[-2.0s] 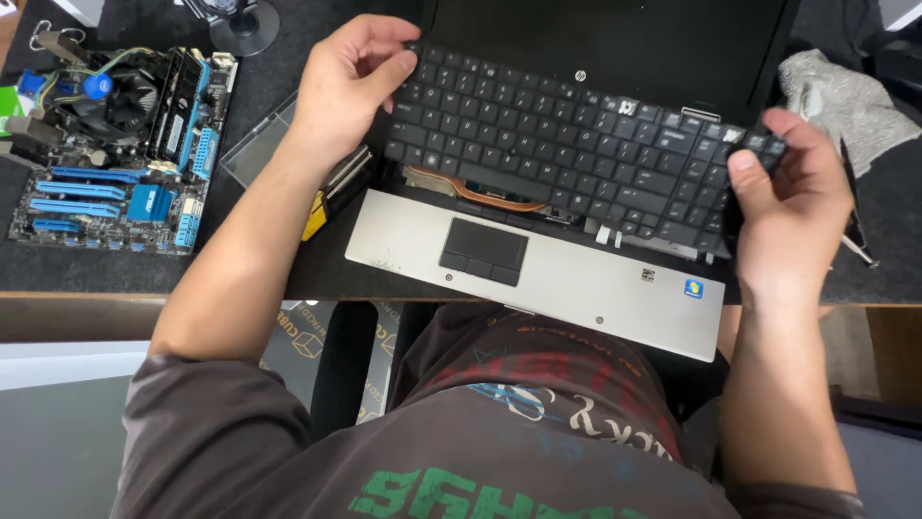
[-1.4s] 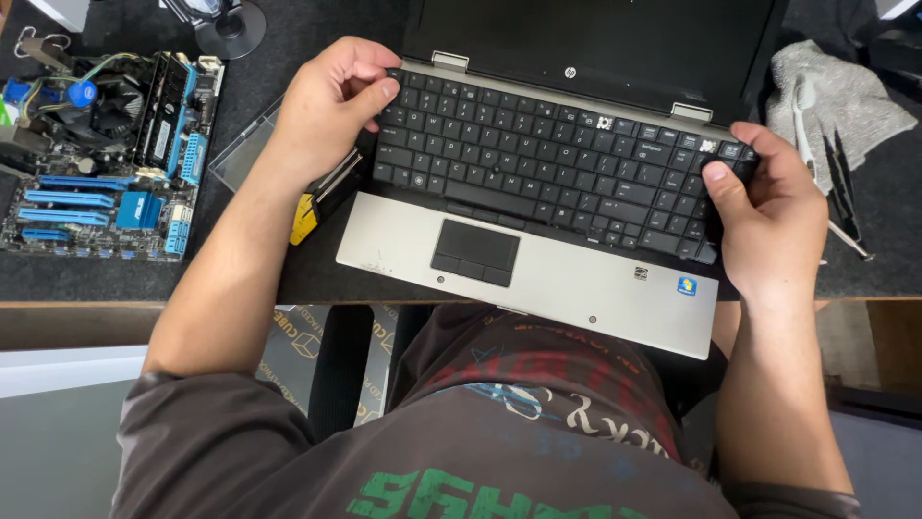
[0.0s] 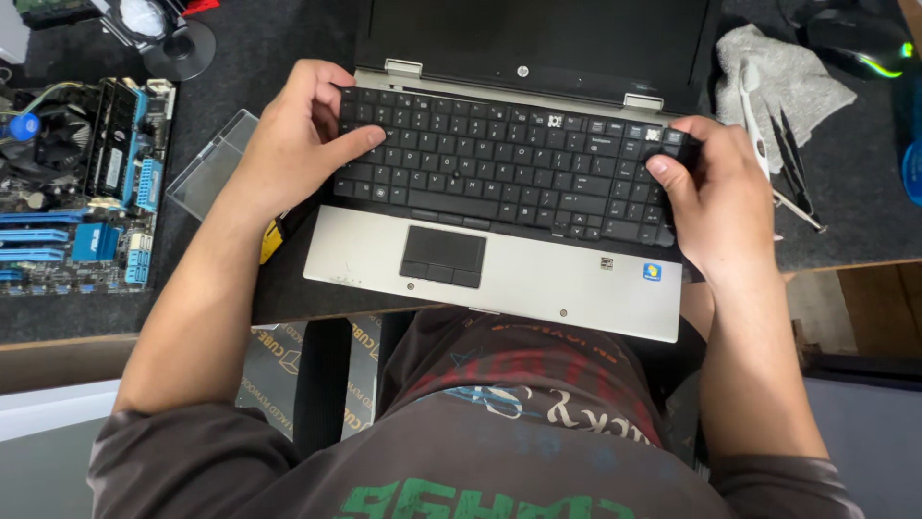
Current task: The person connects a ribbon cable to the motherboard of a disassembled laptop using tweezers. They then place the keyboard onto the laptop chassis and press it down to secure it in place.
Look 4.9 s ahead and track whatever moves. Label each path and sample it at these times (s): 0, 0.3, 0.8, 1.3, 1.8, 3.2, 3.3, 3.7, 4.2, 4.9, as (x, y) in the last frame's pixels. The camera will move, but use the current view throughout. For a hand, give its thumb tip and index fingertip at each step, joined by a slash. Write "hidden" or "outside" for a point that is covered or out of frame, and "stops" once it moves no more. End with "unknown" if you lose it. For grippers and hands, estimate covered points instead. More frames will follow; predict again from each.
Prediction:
left hand: (376, 136)/(352, 91) (380, 142)/(356, 92) (378, 134)/(351, 93) (390, 139)/(366, 103) (535, 237)/(552, 151) (409, 286)/(375, 162) (416, 296)/(385, 171) (420, 289)/(393, 182) (412, 257)/(385, 170) (463, 238)/(438, 133)
right hand: (659, 160)/(678, 125) (654, 166)/(674, 128) (652, 170)/(677, 125) (644, 171)/(656, 142) (541, 224)/(584, 146) (676, 229)/(704, 186) (675, 209)/(699, 174) (686, 142)/(676, 163) (677, 126)/(687, 149) (595, 147)/(568, 122)

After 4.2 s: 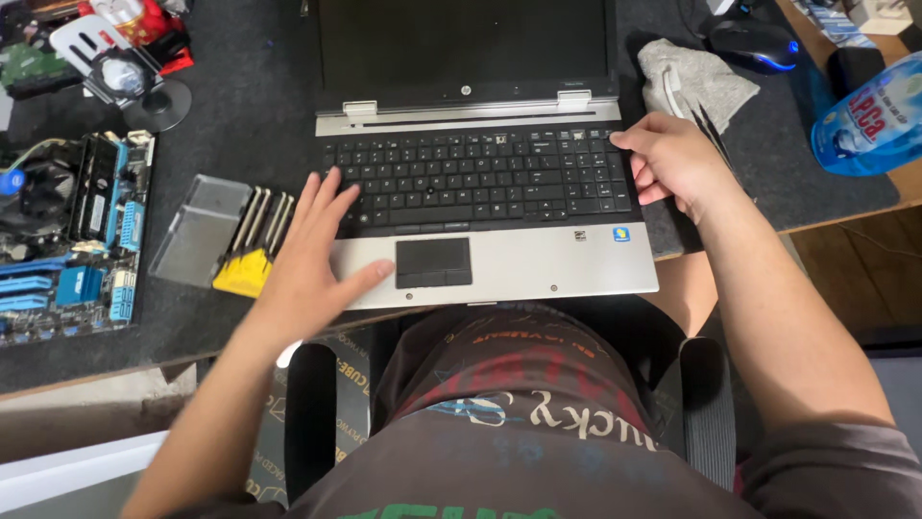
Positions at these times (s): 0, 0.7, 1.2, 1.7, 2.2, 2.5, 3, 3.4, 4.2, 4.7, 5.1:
left hand: (387, 266)/(356, 190) (433, 245)/(401, 154) (487, 234)/(462, 153) (488, 237)/(462, 155) (445, 226)/(387, 149) (481, 233)/(437, 156) (479, 234)/(475, 165) (479, 236)/(479, 175) (474, 304)/(452, 221) (473, 306)/(458, 208) (425, 315)/(365, 203)
right hand: (613, 129)/(625, 148) (544, 154)/(518, 136) (496, 169)/(488, 145) (484, 189)/(483, 148) (528, 175)/(561, 140) (519, 188)/(554, 139) (487, 215)/(517, 153) (484, 239)/(509, 175) (464, 319)/(492, 225) (473, 323)/(466, 218) (540, 313)/(578, 210)

